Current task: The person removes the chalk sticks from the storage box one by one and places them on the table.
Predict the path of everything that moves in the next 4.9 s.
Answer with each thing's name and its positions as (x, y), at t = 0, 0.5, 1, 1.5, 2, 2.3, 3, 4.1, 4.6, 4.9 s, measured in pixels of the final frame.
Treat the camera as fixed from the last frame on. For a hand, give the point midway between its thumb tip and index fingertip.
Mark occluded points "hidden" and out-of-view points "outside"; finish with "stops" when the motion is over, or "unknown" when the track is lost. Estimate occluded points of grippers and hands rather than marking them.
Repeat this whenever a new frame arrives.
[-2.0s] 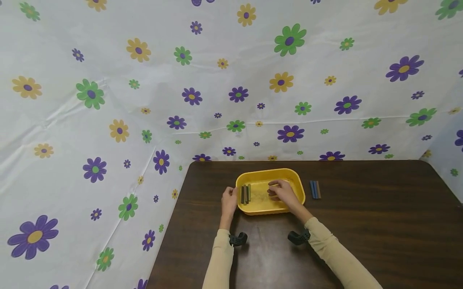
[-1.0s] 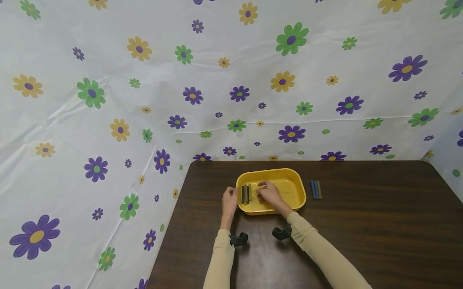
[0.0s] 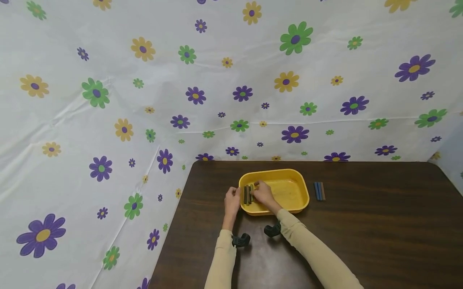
yellow chalk stick: (252, 193) (250, 193) (250, 192) (250, 191) (256, 183) (259, 182) (276, 179) (302, 178) (310, 180) (317, 182)
right hand: (252, 190) (249, 192) (249, 191) (248, 191) (255, 183) (258, 182) (276, 178) (303, 175) (312, 176) (319, 179)

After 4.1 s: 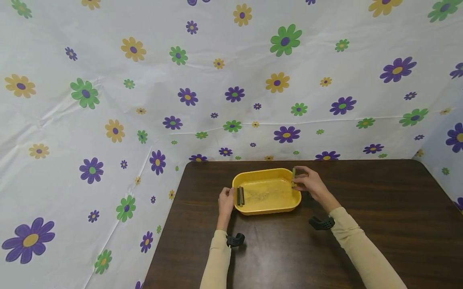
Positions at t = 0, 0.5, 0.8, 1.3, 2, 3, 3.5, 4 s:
yellow chalk stick: (294, 177) (302, 179) (308, 181) (315, 182) (321, 188) (317, 190) stops
right hand: (295, 174) (304, 175) (311, 177) (317, 179) (325, 185) (324, 185) (322, 182) (315, 179)

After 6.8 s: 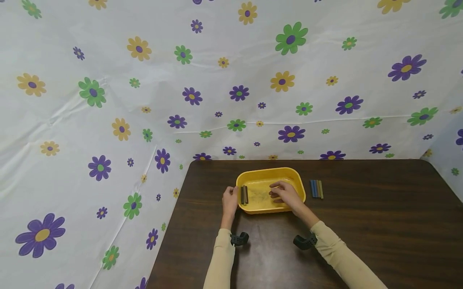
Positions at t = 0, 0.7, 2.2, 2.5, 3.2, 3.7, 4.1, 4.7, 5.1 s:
brown chalk stick: (245, 194) (245, 194) (245, 194) (245, 194) (245, 194) (244, 195) (245, 193) (250, 190) (254, 189)
right hand: (272, 189) (263, 190) (248, 191) (249, 189) (246, 189) (244, 191) (245, 190) (250, 189) (254, 187)

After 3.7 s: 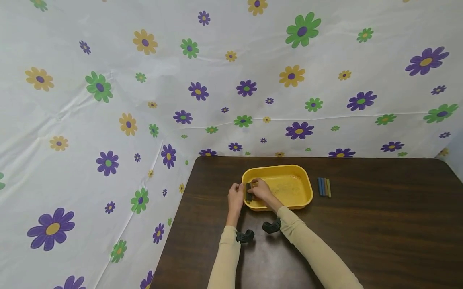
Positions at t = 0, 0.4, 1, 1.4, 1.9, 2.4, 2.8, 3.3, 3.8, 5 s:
brown chalk stick: (250, 192) (251, 191) (256, 187) (261, 186) (269, 184) (278, 181) (288, 179) (295, 178) (302, 176) (329, 186)
right hand: (250, 188) (251, 188) (256, 186) (260, 184) (268, 179) (278, 176) (288, 174) (296, 171) (302, 170) (331, 178)

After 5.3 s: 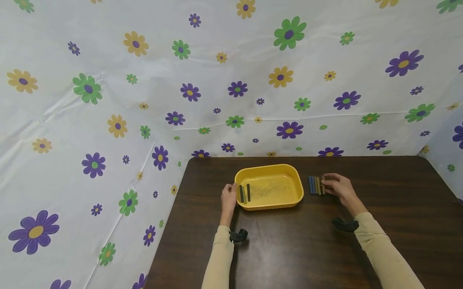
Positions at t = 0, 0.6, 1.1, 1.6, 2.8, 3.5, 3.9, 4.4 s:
right hand: (326, 178) (329, 180) (327, 180) (326, 180) (319, 172) (294, 170) (284, 174) (273, 179)

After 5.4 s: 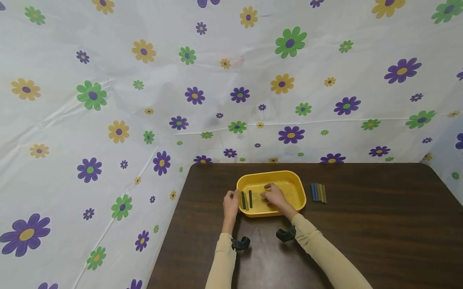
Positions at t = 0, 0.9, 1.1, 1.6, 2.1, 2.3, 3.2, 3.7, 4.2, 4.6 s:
olive green chalk stick: (247, 201) (247, 201) (247, 201) (247, 201) (244, 200) (244, 200) (245, 198) (246, 196) (258, 189) (268, 185)
right hand: (263, 192) (256, 193) (253, 194) (248, 197) (244, 198) (243, 198) (243, 197) (245, 195) (257, 187) (267, 183)

